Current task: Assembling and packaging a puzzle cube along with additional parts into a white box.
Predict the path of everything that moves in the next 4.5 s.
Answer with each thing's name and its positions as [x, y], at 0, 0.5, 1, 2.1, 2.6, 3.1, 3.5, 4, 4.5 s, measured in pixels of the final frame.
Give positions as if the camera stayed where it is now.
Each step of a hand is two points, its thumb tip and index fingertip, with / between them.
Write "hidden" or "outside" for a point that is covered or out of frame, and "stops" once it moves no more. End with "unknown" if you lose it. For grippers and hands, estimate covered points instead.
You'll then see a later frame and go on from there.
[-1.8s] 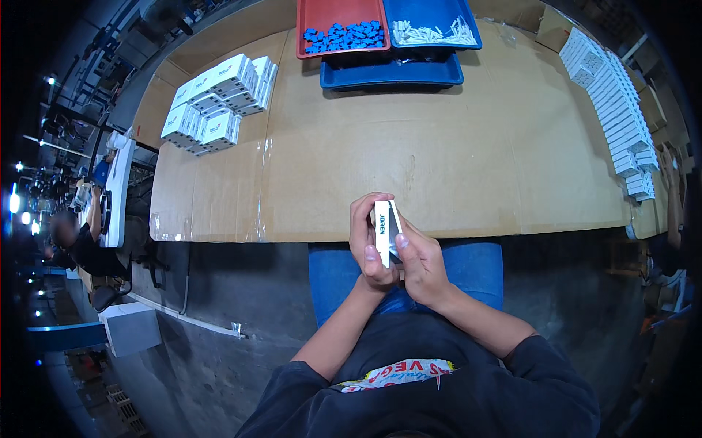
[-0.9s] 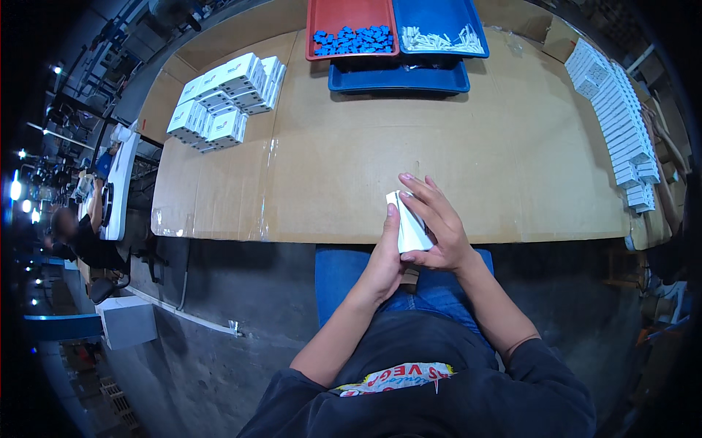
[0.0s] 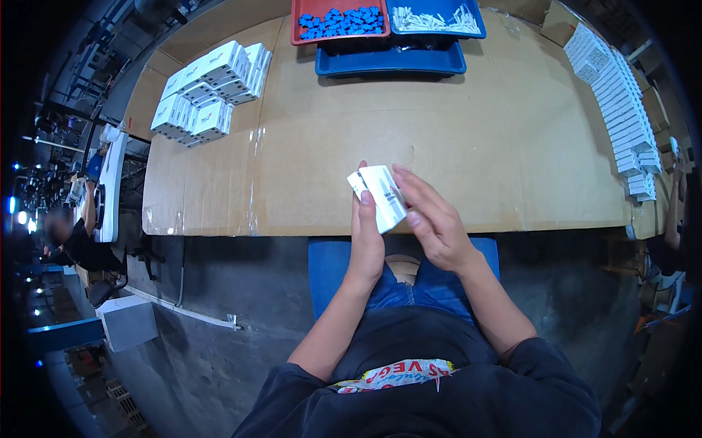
white square box base with patterned interior: [366, 195] [365, 196] [369, 202] [384, 203] [371, 195] [371, 198] [367, 205] [379, 199] [377, 213]
left hand: [363, 191]/[368, 169] [364, 198]/[388, 193] [368, 202]/[391, 201] [409, 228]/[363, 169] [358, 197]/[369, 167] [359, 212]/[363, 168] [351, 210]/[364, 171] [385, 221]/[362, 168] [389, 223]/[371, 180]
right hand: [411, 213]/[402, 175] [392, 222]/[391, 191] [395, 223]/[393, 197] [401, 203]/[388, 188] [382, 236]/[389, 199] [386, 235]/[390, 202] [387, 238]/[391, 204] [400, 205]/[388, 197] [383, 225]/[384, 197]

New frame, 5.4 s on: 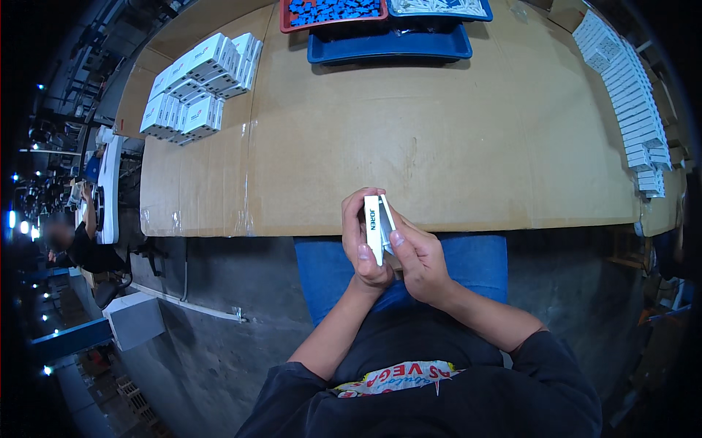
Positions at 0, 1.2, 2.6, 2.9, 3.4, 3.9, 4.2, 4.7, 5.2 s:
white square box base with patterned interior: [373, 228] [387, 225] [368, 203] [364, 205] [359, 210] [387, 203] [375, 197] stops
flat white square lid: [388, 220] [401, 223] [383, 205] [379, 208] [372, 204] [400, 195] [389, 203] stops
left hand: [362, 249]/[368, 189] [364, 200]/[401, 194] [363, 197]/[390, 197] [358, 200]/[386, 197] [356, 198]/[355, 171] [407, 231]/[367, 163] [369, 193]/[372, 170] [366, 217]/[359, 178] [368, 224]/[361, 179]
right hand: [391, 236]/[383, 204] [390, 256]/[387, 198] [395, 227]/[390, 197] [391, 229]/[389, 200] [385, 233]/[377, 200] [398, 208]/[393, 182] [380, 236]/[390, 188] [389, 233]/[388, 196] [396, 233]/[392, 199]

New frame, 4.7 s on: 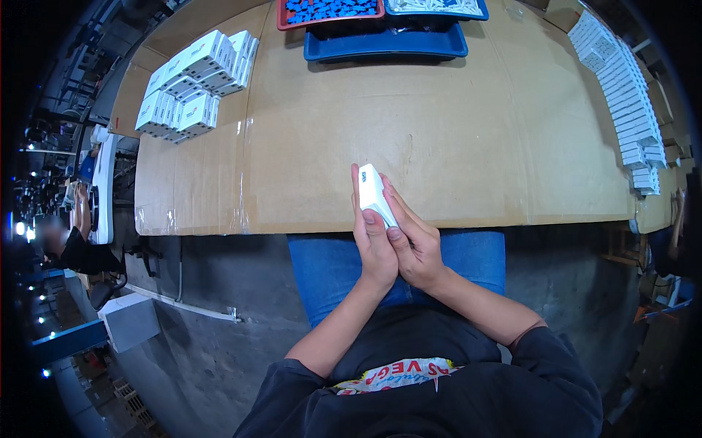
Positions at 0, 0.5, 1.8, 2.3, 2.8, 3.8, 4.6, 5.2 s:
white square box base with patterned interior: [370, 195] [373, 197] [377, 209] [374, 224] [372, 207] [391, 226] [367, 200] [363, 197]
flat white square lid: [383, 200] [386, 203] [386, 206] [388, 216] [387, 200] [404, 222] [383, 200] [379, 199]
left hand: [363, 212]/[356, 174] [366, 219]/[358, 175] [386, 232]/[370, 179] [369, 245]/[366, 188] [353, 192]/[379, 172] [369, 199]/[405, 197] [351, 194]/[368, 173] [363, 195]/[381, 189]
right hand: [387, 229]/[385, 192] [393, 229]/[389, 195] [386, 218]/[382, 189] [389, 226]/[379, 197] [391, 250]/[396, 175] [398, 257]/[393, 199] [397, 235]/[392, 187] [394, 221]/[390, 194]

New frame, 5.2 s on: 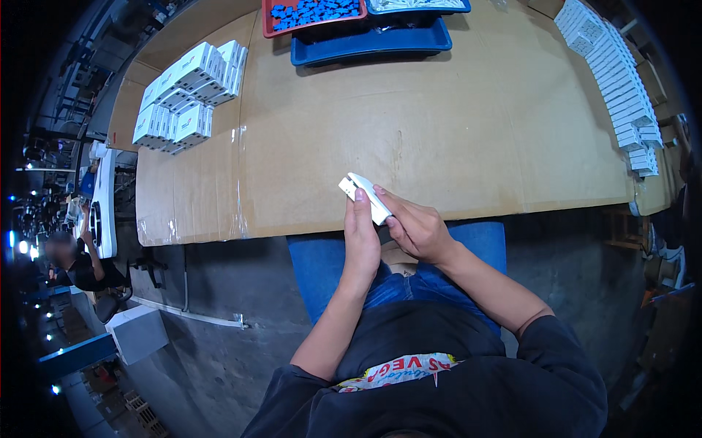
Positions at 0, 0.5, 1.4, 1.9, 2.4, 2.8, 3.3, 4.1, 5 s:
white square box base with patterned interior: [356, 196] [356, 202] [360, 198] [351, 196] [358, 201] [349, 197] [363, 211] [370, 210] [352, 142]
flat white square lid: [372, 197] [369, 199] [375, 201] [367, 202] [372, 205] [365, 204] [373, 207] [382, 209] [416, 144]
left hand: [356, 193]/[374, 187] [347, 197]/[370, 190] [344, 196]/[357, 167] [334, 211]/[350, 167] [348, 212]/[358, 173] [338, 215]/[336, 162] [376, 233]/[351, 176] [356, 221]/[364, 180] [364, 202]/[363, 178]
right hand: [388, 218]/[382, 191] [385, 220]/[380, 196] [372, 229]/[375, 186] [367, 233]/[369, 192] [380, 231]/[379, 197] [372, 227]/[369, 189] [368, 220]/[365, 191] [379, 213]/[370, 197] [418, 183]/[418, 158]

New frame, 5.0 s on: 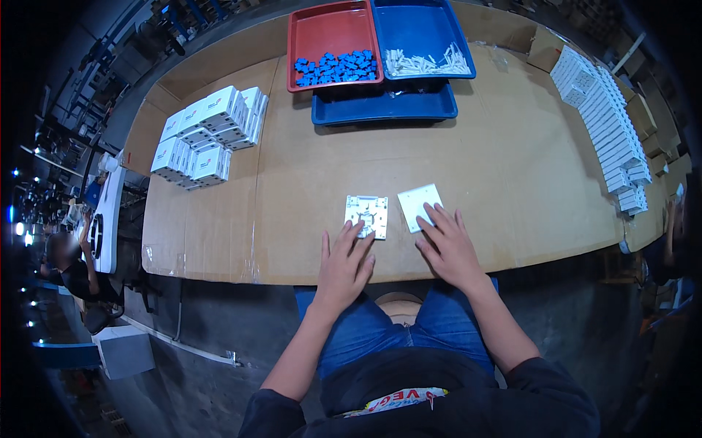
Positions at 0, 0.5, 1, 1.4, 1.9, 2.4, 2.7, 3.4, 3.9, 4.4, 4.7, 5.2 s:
small clear plastic bag: hidden hidden [397, 98] [395, 103] [393, 237] [392, 249] [375, 252] [391, 263] [394, 272] [400, 271] stops
left hand: [372, 259]/[372, 236] [389, 247]/[381, 218] [387, 244]/[373, 218] [386, 246]/[372, 218] [378, 225]/[392, 213] [385, 235]/[390, 226] [395, 246]/[388, 231] [406, 265]/[405, 239] [391, 253]/[411, 256] stops
right hand: [422, 243]/[422, 219] [420, 208]/[419, 193] [388, 105]/[402, 102] [403, 107]/[401, 103] [401, 235]/[405, 220] [402, 245]/[401, 233] [417, 242]/[410, 226] [405, 266]/[400, 258] [407, 268]/[410, 264] [411, 260]/[408, 264] [404, 257]/[396, 264] [403, 261]/[395, 273]

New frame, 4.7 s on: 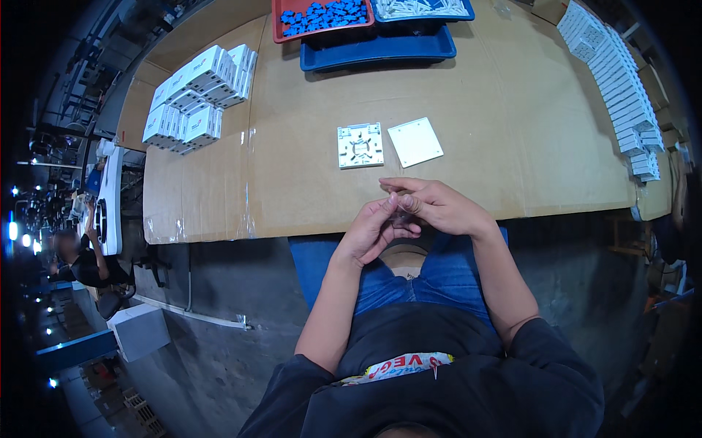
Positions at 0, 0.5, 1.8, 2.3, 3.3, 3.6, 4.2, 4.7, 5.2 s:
small clear plastic bag: [399, 217] [398, 217] [384, 195] [387, 196] [385, 190] [389, 140] [392, 147] stops
small white plastic part: hidden hidden hidden hidden outside [429, 111] [396, 125] [396, 131] hidden
left hand: [393, 195]/[413, 207] [390, 197]/[411, 205] [371, 173]/[401, 181] [372, 175]/[404, 182] [371, 173]/[402, 175] [371, 127]/[404, 125] [377, 128]/[408, 132] [386, 129]/[411, 133] [381, 136]/[408, 139]
right hand: [402, 200]/[394, 209] [399, 203]/[393, 218] [442, 13]/[436, 13] [442, 18]/[436, 17] outside [428, 107]/[424, 100] [412, 124]/[402, 120] [405, 128]/[399, 135] [396, 129]/[391, 141]

